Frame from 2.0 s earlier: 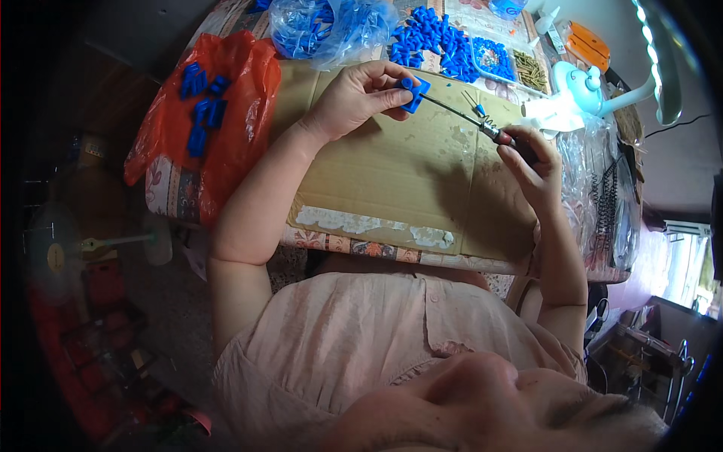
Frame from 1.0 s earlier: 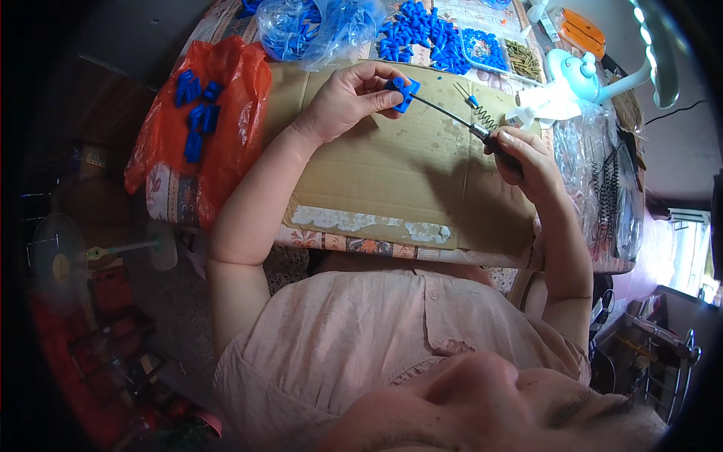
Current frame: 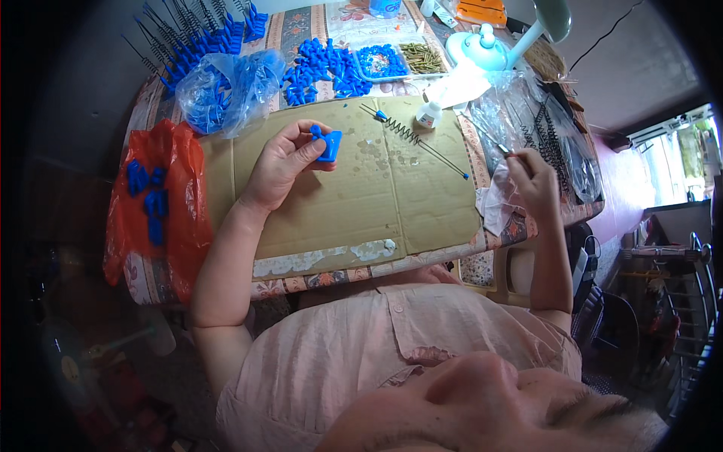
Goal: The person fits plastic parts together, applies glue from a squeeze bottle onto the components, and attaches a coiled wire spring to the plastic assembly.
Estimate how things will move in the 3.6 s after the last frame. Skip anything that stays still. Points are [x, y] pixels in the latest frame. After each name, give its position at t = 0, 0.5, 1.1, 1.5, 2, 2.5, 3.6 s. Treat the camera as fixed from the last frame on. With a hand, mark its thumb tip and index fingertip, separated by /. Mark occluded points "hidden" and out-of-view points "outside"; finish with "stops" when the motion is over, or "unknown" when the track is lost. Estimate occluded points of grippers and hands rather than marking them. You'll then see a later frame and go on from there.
blue plastic base assembly: [327, 145] [355, 165] [355, 164] [357, 164] [359, 166] [357, 165] [358, 175]
screwdriver with brown handle: [502, 148] [490, 149] [470, 151] stops
left hand: [319, 141]/[327, 131] [356, 168]/[358, 149] [362, 178]/[360, 151] [360, 178]/[361, 151] [361, 181]/[363, 155] [362, 179]/[363, 154] [359, 186]/[366, 158]
right hand: [512, 161]/[513, 160] [434, 175]/[441, 151] [370, 179]/[375, 167] [371, 182]/[372, 168] [377, 185]/[376, 177] [374, 184]/[376, 176] [370, 190]/[374, 179]

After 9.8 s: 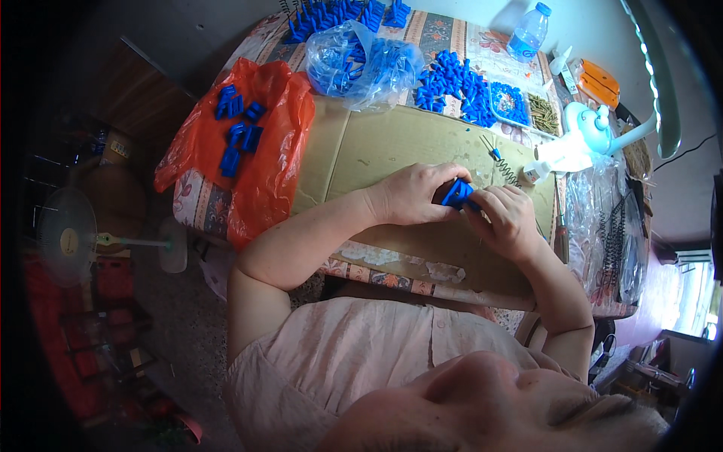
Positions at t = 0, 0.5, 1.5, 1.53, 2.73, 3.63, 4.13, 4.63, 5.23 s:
blue plastic base assembly: [458, 194] [458, 194] [458, 193] [458, 193] [456, 194] [442, 204] stops
left hand: [455, 213]/[468, 180] [454, 212]/[468, 180] [455, 212]/[468, 178] [455, 212]/[468, 178] [454, 205]/[468, 186] [444, 213]/[453, 197] [444, 218]/[454, 197] stops
right hand: [468, 210]/[473, 198] [468, 211]/[473, 197] [467, 211]/[473, 196] [467, 211]/[473, 196] [466, 215]/[473, 200] [454, 223]/[460, 210] [456, 225]/[461, 211] [455, 227]/[462, 213] [455, 226]/[467, 218]

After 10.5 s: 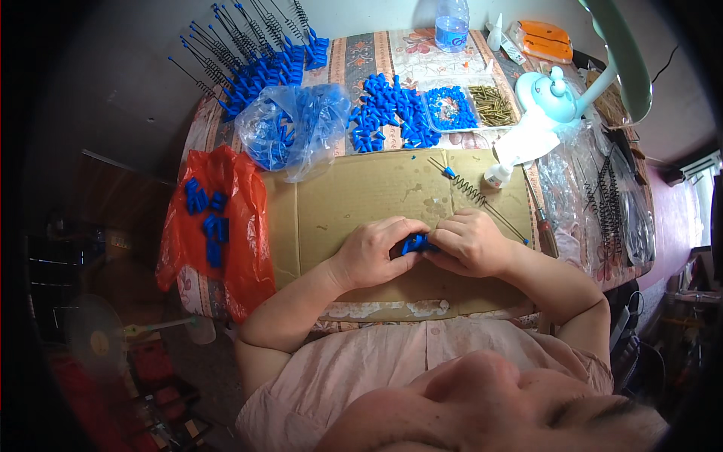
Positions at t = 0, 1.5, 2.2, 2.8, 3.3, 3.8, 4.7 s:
left hand: [417, 258]/[425, 231] [415, 241]/[422, 219] stops

